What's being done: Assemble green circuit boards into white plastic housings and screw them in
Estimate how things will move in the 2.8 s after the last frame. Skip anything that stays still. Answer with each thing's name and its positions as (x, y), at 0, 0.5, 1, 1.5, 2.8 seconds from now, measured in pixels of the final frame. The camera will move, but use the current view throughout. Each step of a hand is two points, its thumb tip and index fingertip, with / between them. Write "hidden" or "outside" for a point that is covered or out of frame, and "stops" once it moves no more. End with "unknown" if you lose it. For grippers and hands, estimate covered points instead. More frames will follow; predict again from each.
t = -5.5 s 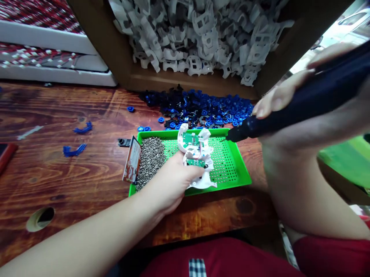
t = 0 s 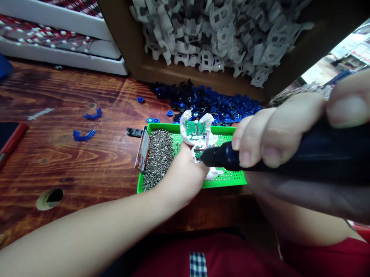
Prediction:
white housing with fitted circuit boards: (198, 145) (206, 147) (220, 155) (217, 154) (223, 154)
left hand: (223, 155)/(220, 128) (226, 164)/(217, 142) (235, 174)/(226, 147) (230, 171)/(228, 144) (223, 177)/(227, 152)

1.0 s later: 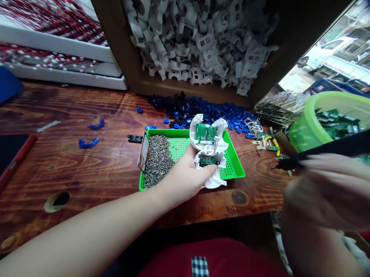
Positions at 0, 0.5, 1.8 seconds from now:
left hand: (222, 165)/(214, 145) (218, 164)/(216, 142) (214, 170)/(215, 149)

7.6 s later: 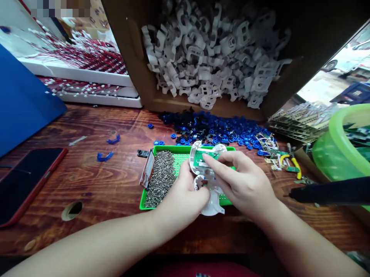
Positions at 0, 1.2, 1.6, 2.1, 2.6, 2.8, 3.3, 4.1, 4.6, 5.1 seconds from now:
white plastic housing: (208, 177) (212, 183) (211, 182) (210, 182) (207, 185) (207, 184) (207, 185) (199, 173) (201, 166) (199, 161)
large green circuit board: (205, 158) (210, 162) (212, 162) (210, 163) (209, 165) (208, 164) (208, 164) (198, 157) (195, 150) (193, 145)
round blue plastic button: hidden hidden hidden hidden hidden hidden hidden (241, 145) (229, 149) (203, 167)
left hand: (213, 186)/(206, 161) (217, 177)/(211, 156) (214, 175)/(212, 156) (213, 177)/(211, 158) (207, 169)/(208, 161) (207, 170)/(206, 159) (206, 166)/(204, 157) (200, 172)/(200, 163) (209, 175)/(198, 145) (216, 182)/(200, 141)
right hand: (215, 173)/(205, 157) (223, 177)/(214, 169) (224, 182)/(215, 171) (222, 181)/(213, 172) (224, 186)/(214, 175) (228, 171)/(230, 151) (217, 163)/(214, 156) (243, 145)/(242, 146) (231, 149)/(232, 149) (211, 173)/(208, 170)

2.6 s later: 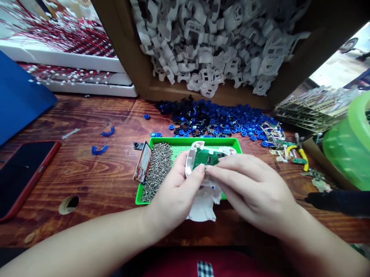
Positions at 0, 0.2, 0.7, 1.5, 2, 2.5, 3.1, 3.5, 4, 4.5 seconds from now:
white plastic housing: (205, 180) (206, 179) (207, 180) (198, 167) (199, 159) (197, 154) (200, 158) (199, 158) (205, 166) (204, 166)
large green circuit board: (208, 158) (207, 158) (207, 157) (196, 150) (192, 142) (190, 137) (198, 140) (197, 140) (204, 152) (205, 151)
round blue plastic button: hidden hidden hidden (244, 136) (230, 140) (201, 161) (200, 166) (197, 165) (201, 172) (201, 173)
small green circuit board with wires: hidden hidden hidden hidden hidden hidden hidden hidden (273, 130) (270, 122)
left hand: (206, 163)/(207, 154) (206, 164)/(205, 152) (205, 159)/(202, 149) (197, 166)/(199, 156) (208, 170)/(196, 136) (216, 177)/(197, 131) (211, 182)/(206, 141) (213, 169)/(207, 149) (215, 180)/(218, 167) (207, 189)/(191, 154)
right hand: (225, 182)/(214, 170) (229, 165)/(232, 143) (217, 156)/(214, 149) (246, 135)/(245, 136) (234, 140)/(234, 141) (210, 167)/(207, 163) (210, 171)/(204, 166) (242, 148)/(241, 142) (267, 136)/(275, 128) (266, 126)/(276, 114)

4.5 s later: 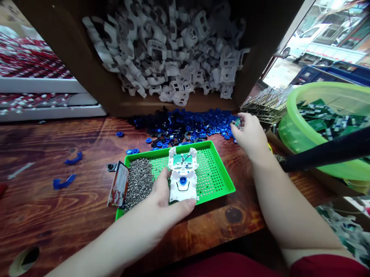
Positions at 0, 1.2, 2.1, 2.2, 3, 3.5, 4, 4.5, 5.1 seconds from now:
small green circuit board with wires: (237, 122) (183, 164) (193, 145) (193, 144) (187, 159) (184, 164) (181, 164) (177, 162) (177, 164)
left hand: (188, 197)/(171, 165) (175, 167)/(177, 161) (165, 139)/(161, 139) (164, 138)/(160, 138) (193, 169)/(182, 167) (190, 174)/(191, 172) (186, 168)/(190, 171) (181, 164)/(184, 167) (179, 164)/(185, 163)
right hand: (234, 126)/(240, 115) (192, 168)/(189, 160) (205, 153)/(202, 145) (205, 153)/(203, 145) (197, 167)/(194, 156) (195, 171)/(190, 164) (193, 171)/(188, 164) (185, 183)/(182, 161) (184, 183)/(183, 161)

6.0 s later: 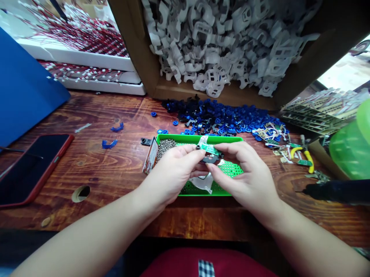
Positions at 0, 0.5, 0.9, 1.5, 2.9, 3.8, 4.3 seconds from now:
white plastic housing: (205, 166) (206, 164) (201, 163) hidden (205, 143) (213, 154) (216, 154)
large green circuit board: hidden (210, 154) (209, 152) hidden (203, 125) (213, 136) (218, 135)
round blue plastic button: hidden (203, 170) (194, 166) hidden hidden hidden hidden
small green circuit board with wires: (209, 149) (230, 137) (218, 148) (248, 131) (210, 157) (218, 164) (220, 165)
small black plastic bracket: (210, 158) (231, 141) (221, 152) (244, 138) (213, 164) (221, 169) (225, 171)
left hand: (211, 151)/(215, 156) (216, 179)/(197, 165) (211, 188)/(193, 158) unknown
right hand: (212, 168)/(215, 149) (238, 142)/(234, 135) (228, 155)/(223, 148) (244, 151)/(252, 131) (222, 176)/(221, 156) (229, 179)/(226, 162) (232, 180)/(227, 161)

